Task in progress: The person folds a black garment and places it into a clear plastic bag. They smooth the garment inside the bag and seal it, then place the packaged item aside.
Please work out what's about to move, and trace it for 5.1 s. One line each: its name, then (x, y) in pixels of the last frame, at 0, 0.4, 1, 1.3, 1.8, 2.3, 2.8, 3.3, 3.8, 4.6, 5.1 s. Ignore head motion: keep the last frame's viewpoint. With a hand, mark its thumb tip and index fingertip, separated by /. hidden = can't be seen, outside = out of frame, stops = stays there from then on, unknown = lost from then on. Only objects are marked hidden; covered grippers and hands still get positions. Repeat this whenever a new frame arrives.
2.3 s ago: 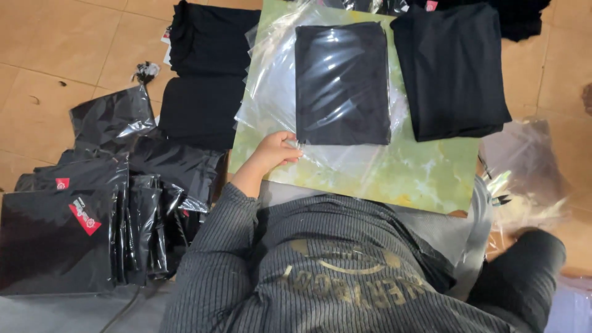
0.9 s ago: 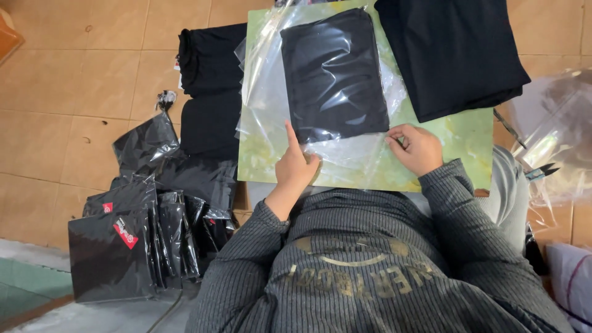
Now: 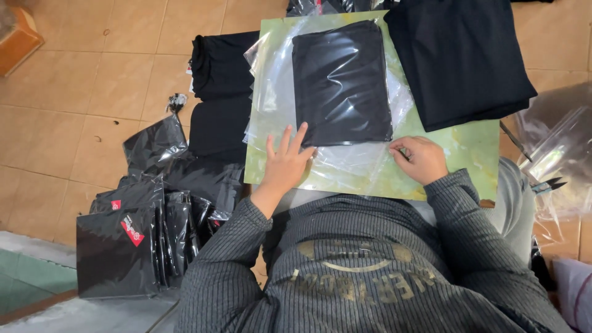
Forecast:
left hand: (306, 153)/(311, 151) (309, 156)/(310, 158) (298, 165)/(299, 164) (302, 161)/(302, 157) (303, 163)/(305, 162) (302, 159)/(303, 159) (304, 158)/(303, 159) (300, 141)/(301, 147) (299, 137)/(299, 141) (301, 132)/(299, 132) (324, 143)/(322, 120)
right hand: (395, 152)/(394, 148) (395, 152)/(394, 148) (401, 150)/(398, 145) (409, 146)/(406, 139) (395, 150)/(394, 150) (397, 147)/(395, 147) (401, 140)/(400, 140) (398, 128)/(400, 132) (396, 121)/(399, 125) (396, 121)/(402, 121) (338, 150)/(331, 130)

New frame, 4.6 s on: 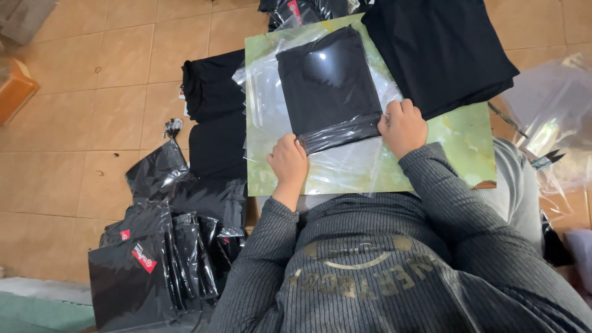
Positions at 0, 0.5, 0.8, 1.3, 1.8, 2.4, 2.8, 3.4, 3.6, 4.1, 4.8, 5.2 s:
left hand: (295, 142)/(293, 142) (318, 150)/(313, 128) (332, 160)/(313, 129) (333, 157)/(305, 128) (332, 133)/(308, 110) (325, 90)/(307, 67) (324, 85)/(307, 64) (328, 91)/(309, 66) (329, 91)/(309, 66) (328, 91)/(310, 68) (319, 87)/(311, 71) (321, 78)/(314, 57)
right hand: (386, 119)/(391, 119) (333, 155)/(324, 136) (337, 160)/(336, 130) (372, 145)/(377, 116) (361, 147)/(366, 115) (362, 149)/(365, 118) (353, 128)/(352, 103) (318, 80)/(310, 58) (318, 81)/(312, 58) (319, 82)/(314, 61) (318, 83)/(315, 62) (323, 80)/(314, 57)

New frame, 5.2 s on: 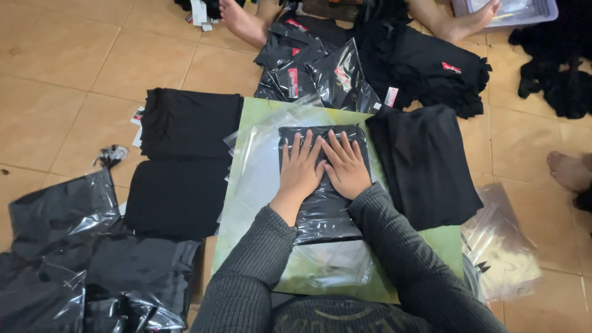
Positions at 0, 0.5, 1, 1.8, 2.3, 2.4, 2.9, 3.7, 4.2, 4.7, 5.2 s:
black garment in clear plastic bag: (325, 183) (324, 182) (325, 182) (325, 181) (329, 185) (331, 183) (332, 177) (337, 182) (344, 191) (372, 202) (404, 219)
left hand: (323, 161)/(320, 138) (324, 160)/(319, 137) (324, 161)/(307, 132) (321, 161)/(299, 131) (325, 163)/(300, 132) (325, 161)/(300, 131) (323, 159)/(304, 130) (339, 141)/(333, 119) (335, 150)/(332, 133) (374, 201)/(389, 150) (288, 248)/(279, 202)
right hand: (325, 165)/(322, 140) (325, 162)/(323, 138) (331, 157)/(343, 131) (332, 158)/(350, 128) (326, 221)/(330, 190) (332, 240)/(334, 208) (343, 251)/(349, 221) (342, 254)/(349, 223) (358, 242)/(377, 211) (372, 244)/(375, 220) (486, 261)/(494, 273)

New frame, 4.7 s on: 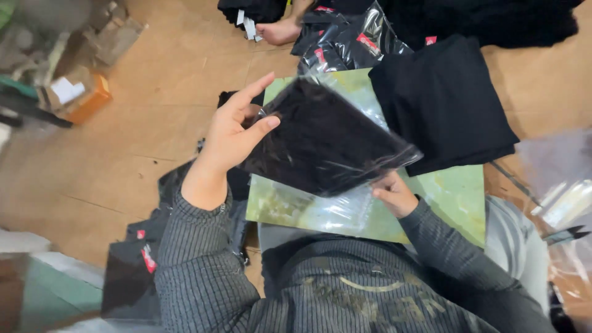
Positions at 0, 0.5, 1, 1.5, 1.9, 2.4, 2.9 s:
black garment in clear plastic bag: (326, 137) (351, 147) (322, 150) (326, 148) (325, 151) (274, 143) (94, 199)
left hand: (273, 118)/(268, 76) (250, 171)/(253, 144) (293, 190)/(288, 175) (292, 203)/(293, 192) (301, 174)/(312, 178) (268, 174)/(267, 148) (91, 223)/(67, 217)
right hand: (366, 188)/(370, 167) (428, 177)/(434, 187) (387, 191)/(392, 186) (380, 198)/(394, 202) (366, 186)/(372, 168) (367, 189)/(371, 166) (361, 191)/(364, 170)

